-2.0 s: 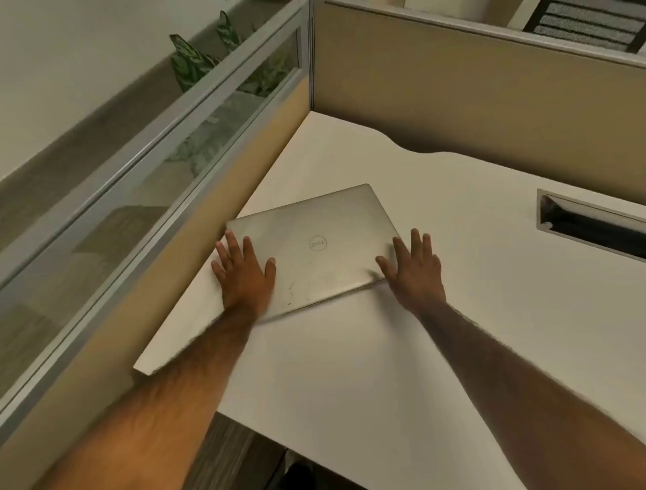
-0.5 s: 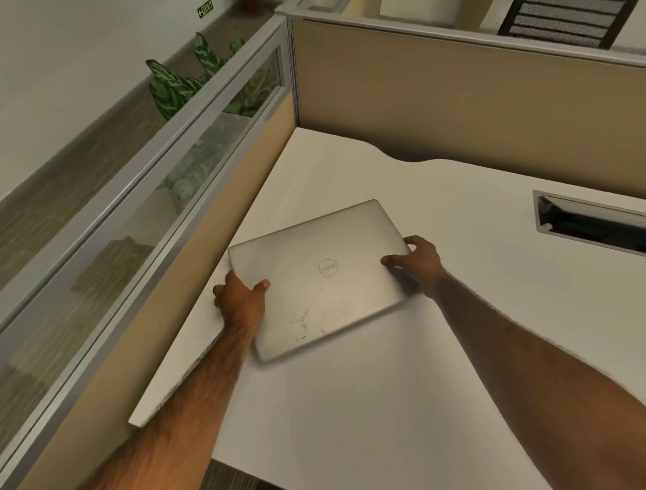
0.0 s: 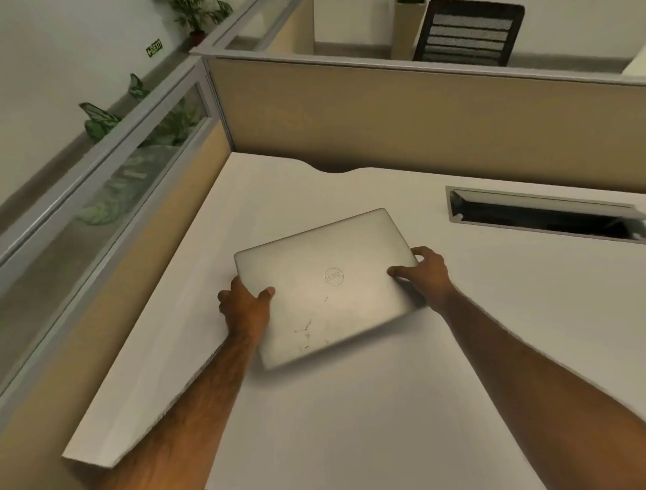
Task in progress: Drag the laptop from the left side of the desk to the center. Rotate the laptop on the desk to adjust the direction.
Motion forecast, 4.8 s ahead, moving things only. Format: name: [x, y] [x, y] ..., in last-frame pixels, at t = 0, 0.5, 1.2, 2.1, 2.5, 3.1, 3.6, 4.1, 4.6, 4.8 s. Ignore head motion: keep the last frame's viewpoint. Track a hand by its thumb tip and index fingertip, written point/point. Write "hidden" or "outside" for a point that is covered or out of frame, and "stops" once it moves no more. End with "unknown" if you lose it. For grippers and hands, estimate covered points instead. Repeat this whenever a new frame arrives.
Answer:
silver Dell laptop: [334, 277] [439, 298] [470, 309] [477, 308] [475, 308] [472, 309] [470, 310] [474, 311] [478, 312] [481, 313]
left hand: [272, 288]/[243, 282] [376, 303]/[341, 292] [411, 314]/[374, 304] [447, 280]/[426, 260] [469, 274]/[450, 254] [464, 275]/[448, 253] [461, 275]/[440, 254] [448, 287]/[426, 266] [444, 308]/[415, 288] [445, 315]/[414, 299]
right hand: [387, 268]/[405, 254] [500, 298]/[510, 285] [532, 306]/[536, 295] [529, 343]/[526, 357] [510, 344]/[513, 351] [506, 354]/[509, 359] [498, 350]/[506, 352] [514, 318]/[522, 331] [511, 290]/[520, 309] [507, 284]/[514, 301]

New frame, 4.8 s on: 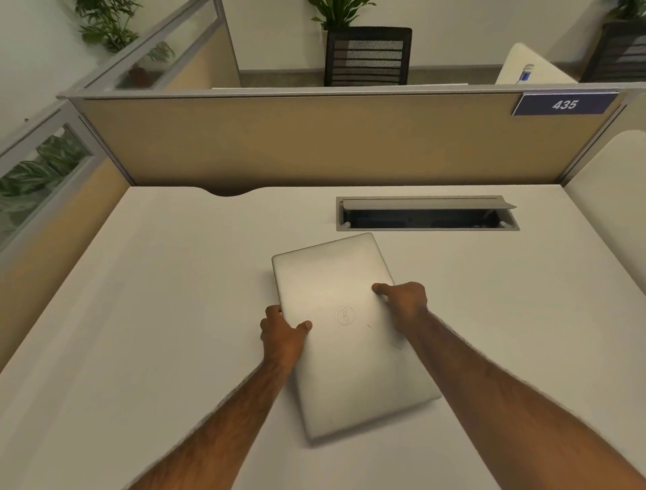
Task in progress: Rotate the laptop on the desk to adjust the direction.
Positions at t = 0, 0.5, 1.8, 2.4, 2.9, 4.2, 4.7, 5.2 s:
left hand: [310, 323]/[285, 311] [311, 333]/[287, 326] [312, 340]/[285, 335] [301, 348]/[286, 343] [305, 282]/[287, 271] [302, 270]/[296, 259] [286, 281]/[276, 273] [280, 306]/[268, 300]
right hand: [367, 284]/[384, 299] [365, 286]/[385, 294] [360, 288]/[383, 287] [371, 284]/[381, 283] [422, 354]/[442, 370] [393, 372]/[412, 360] [410, 325]/[434, 315] [409, 291]/[427, 285]

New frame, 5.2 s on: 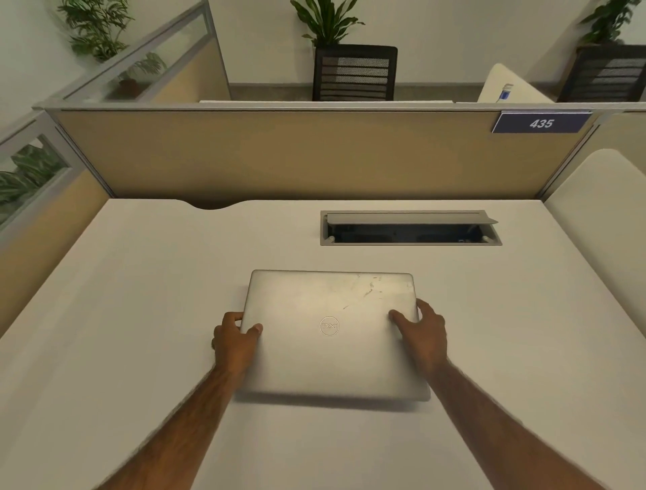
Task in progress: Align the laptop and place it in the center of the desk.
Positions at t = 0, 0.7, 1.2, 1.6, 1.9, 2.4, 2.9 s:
left hand: [259, 324]/[246, 318] [260, 337]/[248, 330] [258, 338]/[247, 331] [254, 339]/[246, 330] [253, 339]/[245, 330] [262, 339]/[244, 333] [277, 340]/[254, 315]
right hand: [391, 309]/[410, 302] [389, 316]/[407, 308] [389, 318]/[407, 309] [389, 319]/[410, 308] [388, 321]/[410, 311] [386, 319]/[410, 310] [382, 325]/[410, 309]

